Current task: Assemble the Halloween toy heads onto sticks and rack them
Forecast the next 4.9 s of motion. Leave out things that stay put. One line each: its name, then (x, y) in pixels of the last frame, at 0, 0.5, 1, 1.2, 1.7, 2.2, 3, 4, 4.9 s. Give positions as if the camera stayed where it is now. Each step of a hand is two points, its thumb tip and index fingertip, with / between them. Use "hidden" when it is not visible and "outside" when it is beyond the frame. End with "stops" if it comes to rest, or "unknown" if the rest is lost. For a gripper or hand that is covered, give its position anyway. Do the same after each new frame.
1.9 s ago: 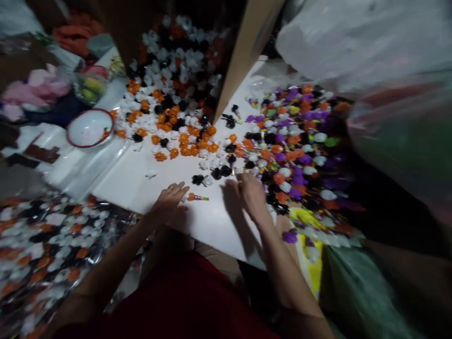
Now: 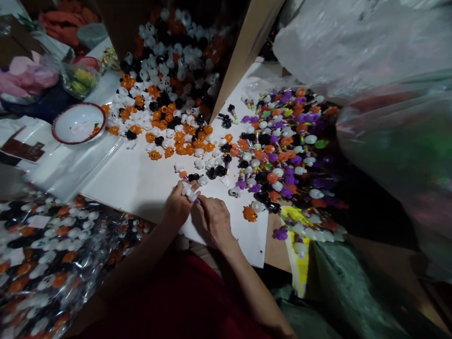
stick with orange collar: (184, 175) (184, 175) (184, 175) (184, 175) (181, 174) (170, 182) stops
white ghost head: (186, 189) (188, 191) (190, 197) (189, 206) (144, 187) (108, 172) stops
stick with white collar: (194, 197) (199, 197) (200, 202) (198, 207) (152, 182) (114, 162) stops
orange pumpkin head: (155, 155) (155, 155) (155, 155) (155, 155) (160, 162) (164, 168) (202, 191) (193, 216) (187, 210)
stick with black collar: hidden hidden hidden hidden hidden hidden (213, 197) (204, 219) (201, 213)
left hand: (178, 181)/(187, 177) (182, 180)/(194, 180) (191, 192)/(196, 193) (195, 211)/(193, 203) (146, 161)/(142, 152) (163, 159)/(164, 158) (206, 193)/(202, 185) (197, 221)/(195, 209) (195, 212)/(190, 206)
right hand: (198, 205)/(195, 198) (206, 203)/(201, 196) (202, 205)/(200, 198) (200, 206)/(198, 215) (186, 178)/(187, 172) (227, 160)/(230, 160) (212, 199)/(210, 201) (201, 218)/(200, 224) (196, 217)/(194, 214)

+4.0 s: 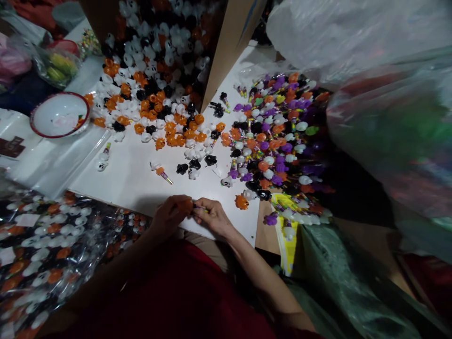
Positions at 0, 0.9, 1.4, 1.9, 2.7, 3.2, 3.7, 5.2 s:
orange pumpkin head: (185, 205) (179, 200) (104, 173) stops
stick with black collar: (196, 207) (193, 202) (109, 167) stops
white ghost head: hidden hidden hidden hidden (181, 183) (191, 190) (148, 172) (127, 146)
stick with purple collar: hidden hidden hidden (228, 153) (197, 183) (198, 194) (158, 173) (123, 139)
black toy head: hidden hidden hidden hidden (183, 168) (183, 168) (183, 168) (191, 187)
stick with white collar: hidden hidden hidden hidden hidden hidden (195, 174) (199, 196)
left hand: (189, 209)/(188, 198) (186, 201)/(182, 196) (158, 173)/(156, 165) (146, 139)/(152, 136) (190, 184)/(188, 180) (185, 181)/(190, 189) (156, 169)/(157, 170) (194, 195)/(194, 184)
right hand: (193, 206)/(193, 213) (188, 206)/(187, 203) (232, 166)/(227, 165) (232, 159)/(229, 158) (204, 186)/(200, 180) (197, 198)/(196, 197) (206, 178)/(204, 181) (199, 190)/(196, 202)

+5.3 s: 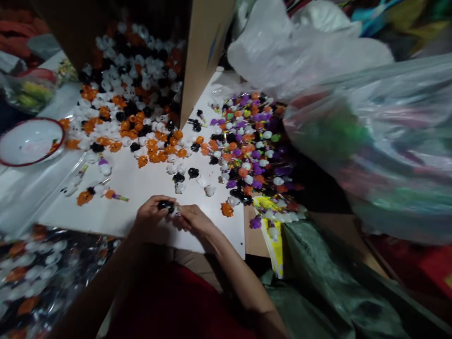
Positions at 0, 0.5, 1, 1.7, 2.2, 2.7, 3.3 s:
black toy head: (165, 204) (94, 162) stops
orange pumpkin head: hidden hidden hidden (174, 188) (170, 198) (158, 201) (158, 207)
stick with orange collar: hidden hidden (180, 177) (183, 192) (180, 206) (166, 204) (166, 212)
left hand: (171, 204)/(170, 196) (148, 158)/(147, 150) unknown
right hand: (178, 202)/(177, 219) (227, 144)/(225, 146) (187, 184)/(181, 179) (185, 198)/(185, 196) (181, 205)/(181, 214) (161, 208)/(163, 199) (166, 204)/(165, 218)

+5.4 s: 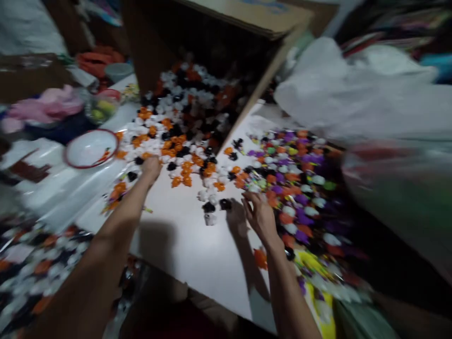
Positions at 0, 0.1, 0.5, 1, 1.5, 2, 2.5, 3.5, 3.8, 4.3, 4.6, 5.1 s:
orange pumpkin head: hidden hidden (191, 213) (215, 221) (210, 217) (211, 229) (207, 251) (159, 202) (149, 192) stops
stick with pale green collar: hidden hidden hidden hidden (223, 223) (220, 229) (214, 252) (161, 192) stops
black toy head: hidden hidden hidden hidden hidden hidden hidden hidden (195, 213) (209, 214) (209, 219) (174, 215)
stick with white collar: hidden hidden hidden hidden hidden hidden hidden hidden hidden (221, 217) (219, 226) (184, 222)
left hand: (164, 165)/(162, 164) (169, 170)/(167, 170) (202, 206)/(195, 200) (222, 218)/(218, 215) (216, 212)/(216, 210) (213, 223)/(214, 221) (214, 262)/(217, 248) unknown
right hand: (243, 201)/(239, 197) (266, 191)/(262, 188) (260, 173)/(256, 173) (261, 173)/(257, 170) (238, 238)/(232, 225) (237, 247)/(228, 231) (219, 257)/(214, 262) (272, 185)/(267, 181) (262, 168)/(258, 167) (242, 229)/(230, 216) (232, 235)/(225, 230) (243, 200)/(240, 202)

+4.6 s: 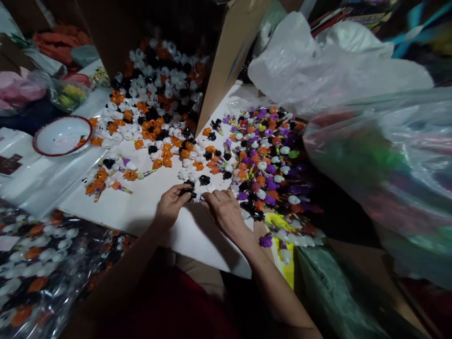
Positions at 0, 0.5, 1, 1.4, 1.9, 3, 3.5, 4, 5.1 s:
black toy head: (188, 191) (157, 192) (128, 185) stops
stick with white collar: (198, 196) (168, 198) (140, 180) (140, 180) (140, 180) (140, 180) (140, 180) (140, 180) hidden
white ghost head: hidden hidden (205, 168) hidden hidden (185, 201) (175, 200) (165, 199) (138, 155)
stick with black collar: hidden hidden (229, 158) (212, 195) (183, 220) (197, 205) (197, 212) (174, 205) (147, 156)
black toy head: hidden hidden (206, 179) (206, 179) (206, 179) (206, 179) (206, 179) (206, 179) (189, 207)
left hand: (190, 192)/(189, 186) (163, 199)/(162, 188) (214, 170)/(213, 163) (211, 192)/(208, 191) (177, 222)/(179, 218) (194, 207)/(191, 198) unknown
right hand: (205, 199)/(202, 197) (219, 171)/(218, 174) (230, 161)/(228, 155) (213, 201)/(207, 199) (176, 226)/(176, 229) (203, 210)/(198, 201) (200, 219)/(197, 211) (200, 212)/(197, 210) (211, 209)/(211, 207)

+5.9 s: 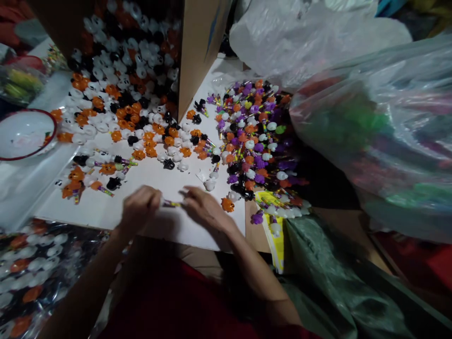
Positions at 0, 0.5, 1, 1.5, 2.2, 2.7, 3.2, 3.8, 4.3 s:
black toy head: (130, 179) (102, 168) stops
stick with white collar: (167, 202) (117, 168) (117, 168) (117, 168) (117, 168) (117, 168) (117, 168) hidden hidden
white ghost head: (183, 167) (186, 169) (170, 189) (176, 191) (166, 189) (159, 191) (164, 196) (143, 221) hidden
stick with white collar: hidden (211, 177) (181, 196) (186, 197) (177, 197) (173, 199) (180, 204) (166, 216) (129, 264)
left hand: (154, 194)/(153, 198) (186, 175)/(187, 168) (167, 184)/(170, 182) (178, 192)/(175, 186) (166, 186)/(165, 180) (155, 187)/(155, 182) (161, 189)/(166, 185) (158, 216)/(157, 208) (111, 273)/(112, 272)
right hand: (187, 199)/(185, 193) (217, 178)/(213, 179) (182, 204)/(183, 202) (183, 203)/(183, 206) (181, 204)/(178, 204) (176, 206)/(173, 202) (180, 210)/(179, 205) (169, 221)/(170, 216) (125, 273)/(123, 270)

